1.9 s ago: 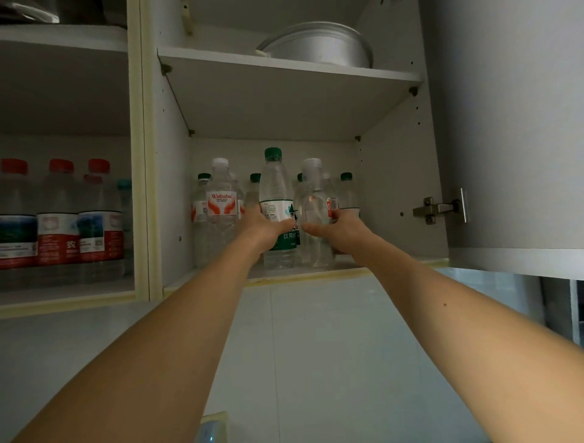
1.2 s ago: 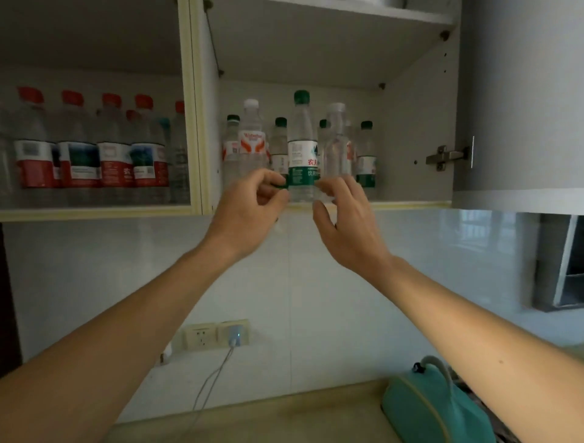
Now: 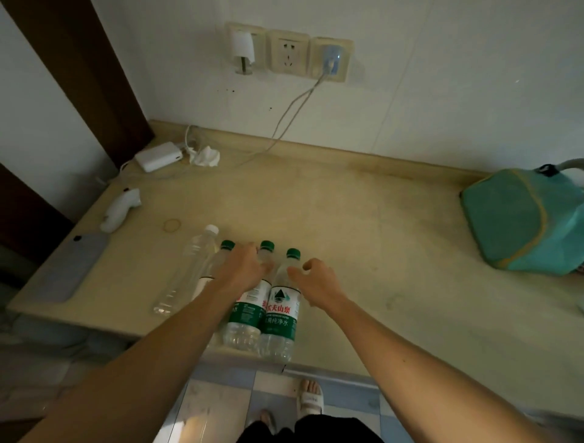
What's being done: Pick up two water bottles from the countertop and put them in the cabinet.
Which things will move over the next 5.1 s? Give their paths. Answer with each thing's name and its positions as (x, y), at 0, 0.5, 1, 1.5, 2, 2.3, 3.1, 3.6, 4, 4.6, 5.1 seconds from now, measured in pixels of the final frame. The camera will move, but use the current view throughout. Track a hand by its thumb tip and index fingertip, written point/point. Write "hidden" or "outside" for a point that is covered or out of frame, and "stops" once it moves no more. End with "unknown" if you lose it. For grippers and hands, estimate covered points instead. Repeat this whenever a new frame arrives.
green-capped water bottle with green and white label: (251, 300) (252, 301) (292, 233) (294, 239) (294, 236) (290, 237) hidden hidden hidden hidden hidden
green-capped water bottle with green and white label: (283, 306) (285, 306) (340, 238) (348, 239) (347, 237) (345, 238) hidden hidden hidden hidden hidden
left hand: (271, 259)/(257, 254) (275, 270)/(253, 245) (298, 229)/(282, 200) (302, 245)/(284, 209) (308, 257)/(288, 233) (304, 258)/(286, 238) outside unknown
right hand: (289, 267)/(302, 267) (284, 268)/(289, 272) (328, 230)/(344, 206) (340, 236)/(358, 211) (326, 255)/(347, 232) (325, 257)/(345, 234) outside unknown

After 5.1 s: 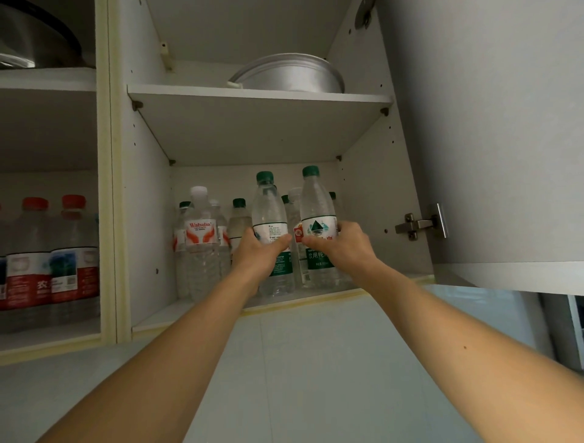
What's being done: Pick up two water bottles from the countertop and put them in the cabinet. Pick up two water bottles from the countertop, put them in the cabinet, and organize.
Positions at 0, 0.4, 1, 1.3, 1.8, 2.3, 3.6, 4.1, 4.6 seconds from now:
green-capped water bottle with green and white label: (271, 234) (270, 231) (289, 228) stops
left hand: (291, 232)/(270, 230) (291, 234)/(267, 228) (231, 312)/(232, 330) outside outside outside outside unknown
right hand: (302, 237)/(321, 231) (303, 242)/(319, 235) (271, 356)/(268, 349) outside outside outside outside outside outside

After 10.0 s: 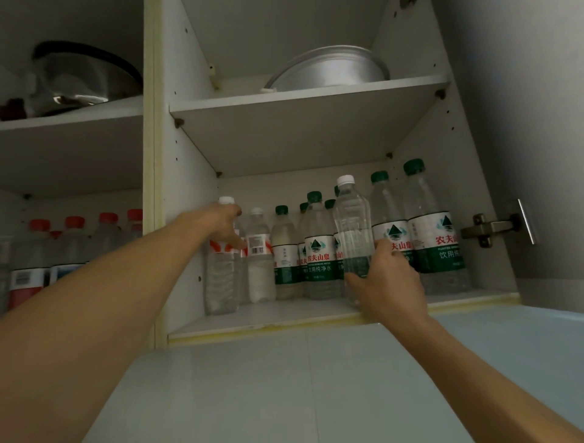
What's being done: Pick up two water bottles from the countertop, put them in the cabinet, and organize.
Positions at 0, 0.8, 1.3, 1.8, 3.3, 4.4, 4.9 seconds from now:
green-capped water bottle with green and white label: (319, 247) (319, 247) (319, 247) (319, 247) (319, 247) (306, 246) (290, 247)
green-capped water bottle with green and white label: (338, 242) (338, 242) (338, 242) (338, 242) (338, 242) (335, 243) (323, 245)
white-capped clear bottle without a label: (355, 238) (313, 243) (249, 251) (235, 256) (251, 243) stops
left hand: (247, 248)/(239, 213) (230, 250)/(223, 204) (175, 210)/(177, 177) (175, 213)/(181, 186) (294, 214)/(280, 194) (314, 242)/(304, 222) (306, 251)/(294, 192)
right hand: (347, 273)/(374, 252) (308, 271)/(325, 253) (251, 279)/(259, 269) (237, 283)/(249, 271) (318, 236)/(330, 201) (331, 246)/(345, 230) (317, 256)/(332, 236)

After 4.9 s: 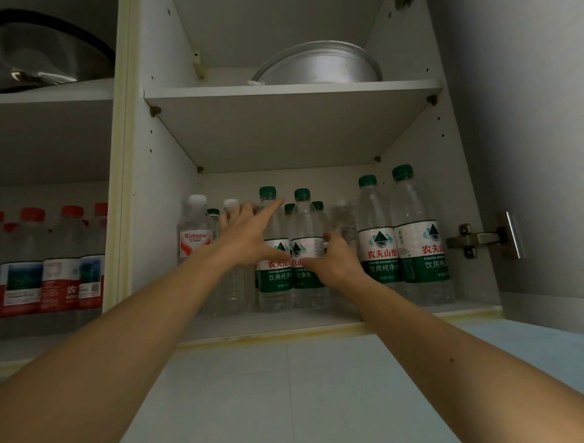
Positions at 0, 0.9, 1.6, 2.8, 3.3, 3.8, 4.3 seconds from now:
green-capped water bottle with green and white label: (376, 239) (376, 239) (376, 239) (376, 240) (345, 244) (338, 248) (335, 247)
green-capped water bottle with green and white label: (418, 237) (418, 237) (418, 237) (409, 228) stops
left hand: (290, 254)/(280, 192) (284, 264)/(269, 204) (282, 268)/(265, 206) (390, 231)/(357, 199) (363, 234)/(335, 189) (355, 236)/(349, 195) (356, 226)/(340, 199)
right hand: (301, 261)/(318, 239) (297, 265)/(309, 256) (294, 267)/(303, 257) (398, 252)/(418, 196) stops

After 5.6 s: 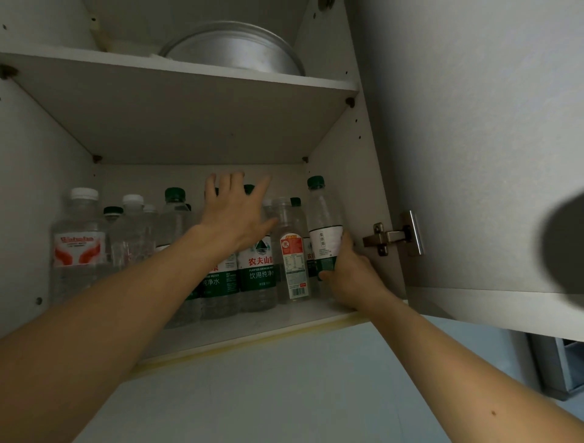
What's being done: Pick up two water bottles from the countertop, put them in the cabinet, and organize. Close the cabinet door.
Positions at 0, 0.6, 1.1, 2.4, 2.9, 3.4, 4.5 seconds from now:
green-capped water bottle with green and white label: (325, 237) (324, 235) (322, 236) (313, 240) (313, 240) (313, 240) hidden
light grey cabinet door: (482, 160) (482, 160) (482, 160) (482, 160) (482, 160) outside (223, 13)
left hand: (280, 218)/(267, 172) (296, 200)/(279, 202) (293, 198)/(283, 200) (281, 164)/(274, 151) (583, 57)/(477, 53) unknown
right hand: (323, 276)/(342, 230) (330, 279)/(342, 237) (324, 279)/(339, 249) (336, 208)/(349, 193) unknown

